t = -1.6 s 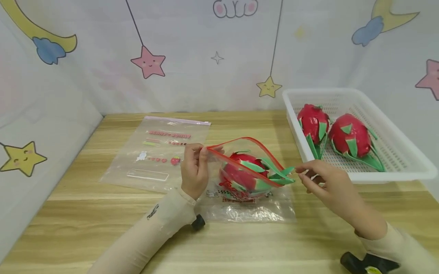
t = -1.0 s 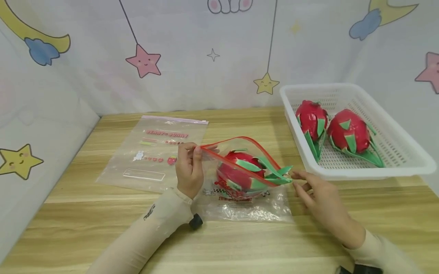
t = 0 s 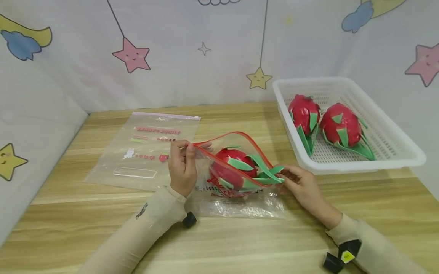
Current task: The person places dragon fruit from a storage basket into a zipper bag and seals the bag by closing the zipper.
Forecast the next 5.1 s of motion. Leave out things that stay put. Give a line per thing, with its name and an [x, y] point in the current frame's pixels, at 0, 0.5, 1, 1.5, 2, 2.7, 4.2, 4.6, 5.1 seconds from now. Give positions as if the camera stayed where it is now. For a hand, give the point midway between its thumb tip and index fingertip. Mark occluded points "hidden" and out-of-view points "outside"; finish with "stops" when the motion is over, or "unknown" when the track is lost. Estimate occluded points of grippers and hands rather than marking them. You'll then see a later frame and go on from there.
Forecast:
clear Toy Story bag with red zipper: [236, 179] [234, 181] [235, 178] [232, 173] [231, 171] [235, 171] [243, 173] [247, 174] [247, 176]
red dragon fruit with green leaves: [234, 171] [232, 173] [232, 179] [229, 189] [233, 195] [235, 198] stops
left hand: [190, 146] [188, 145] [177, 141] [153, 133] [133, 134] [170, 136] [189, 146] [200, 148] [209, 156]
right hand: [271, 173] [272, 177] [286, 169] [297, 148] [309, 133] [296, 127] [297, 127] [293, 130] [288, 138]

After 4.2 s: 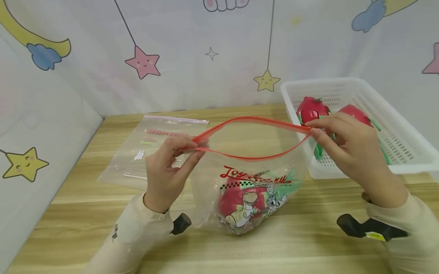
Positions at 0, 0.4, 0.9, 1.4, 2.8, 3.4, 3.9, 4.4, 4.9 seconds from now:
clear Toy Story bag with red zipper: [248, 175] [252, 176] [252, 178] [253, 179] [253, 182] [251, 183] stops
red dragon fruit with green leaves: [355, 116] [355, 116] [355, 116] [355, 116] [355, 116] [336, 136] [334, 134] [336, 135] [339, 121]
left hand: [195, 148] [205, 150] [214, 158] [214, 159] [216, 165] stops
right hand: [303, 129] [299, 133] [294, 141] [303, 131] [347, 115] [347, 129] [342, 132] [344, 131] [356, 118]

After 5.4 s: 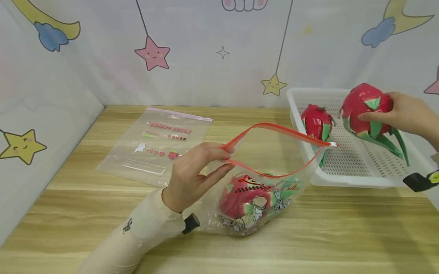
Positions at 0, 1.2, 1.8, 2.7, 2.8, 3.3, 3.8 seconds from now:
clear Toy Story bag with red zipper: [261, 180] [261, 178] [258, 184] [255, 193] [255, 193] [254, 196] [253, 197]
red dragon fruit with green leaves: [367, 111] [347, 90] [320, 111] [278, 150] [278, 151] [277, 160] [268, 161]
right hand: [364, 111] [349, 91] [322, 115] [281, 151] [281, 151] [279, 161] [265, 161]

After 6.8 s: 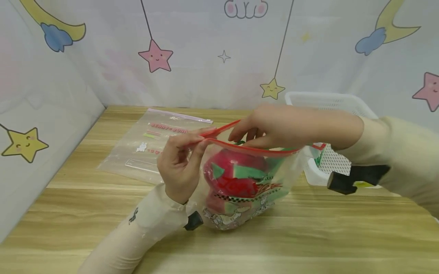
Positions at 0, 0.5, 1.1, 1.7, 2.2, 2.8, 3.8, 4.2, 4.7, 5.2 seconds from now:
clear Toy Story bag with red zipper: [246, 178] [251, 177] [253, 177] [249, 176] [255, 175] [257, 173] [262, 181] stops
red dragon fruit with green leaves: [229, 209] [229, 209] [229, 209] [229, 209] [241, 209] [249, 208] [248, 213] stops
red dragon fruit with green leaves: [235, 174] [235, 174] [235, 174] [235, 174] [240, 175] [245, 176] [246, 182] [246, 183] [244, 182] [249, 181]
left hand: [200, 141] [201, 140] [201, 141] [199, 141] [197, 138] [205, 140] [209, 143] stops
right hand: [233, 149] [255, 129] [303, 124] [306, 149] [317, 148] [317, 145] [261, 148] [249, 163] [249, 165] [259, 167]

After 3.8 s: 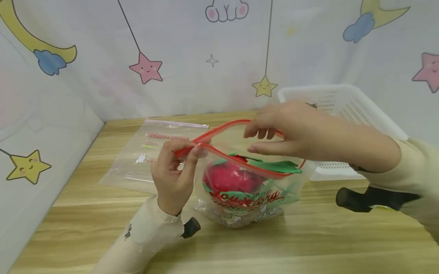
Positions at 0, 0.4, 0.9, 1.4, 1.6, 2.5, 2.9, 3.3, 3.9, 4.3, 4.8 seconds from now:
clear Toy Story bag with red zipper: [248, 180] [248, 184] [247, 184] [248, 182] [248, 182] [242, 180] [242, 179] [244, 176] [243, 175] [240, 172] [237, 166]
red dragon fruit with green leaves: [238, 214] [238, 214] [238, 214] [238, 214] [238, 214] [238, 214] [238, 214] [238, 214] [238, 214] [229, 203] [232, 201]
red dragon fruit with green leaves: [234, 182] [233, 183] [233, 182] [237, 181] [238, 178] [228, 179] [226, 178] [226, 178] [226, 178] [222, 174] [233, 171]
left hand: [193, 147] [193, 148] [193, 148] [195, 147] [195, 147] [192, 149] [189, 147] [189, 147] [185, 143] [180, 137] [180, 127]
right hand: [245, 147] [237, 163] [238, 165] [248, 165] [252, 164] [242, 161] [251, 157] [264, 144] [305, 143] [305, 136] [298, 130]

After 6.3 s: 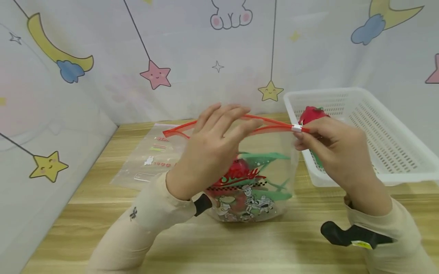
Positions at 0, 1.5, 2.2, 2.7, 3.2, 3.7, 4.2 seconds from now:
clear Toy Story bag with red zipper: [244, 172] [247, 181] [247, 180] [245, 179] stops
left hand: [243, 127] [279, 137] [261, 137] [247, 136] [233, 137] [224, 139] [212, 139]
right hand: [291, 137] [289, 146] [295, 148] [298, 146] stops

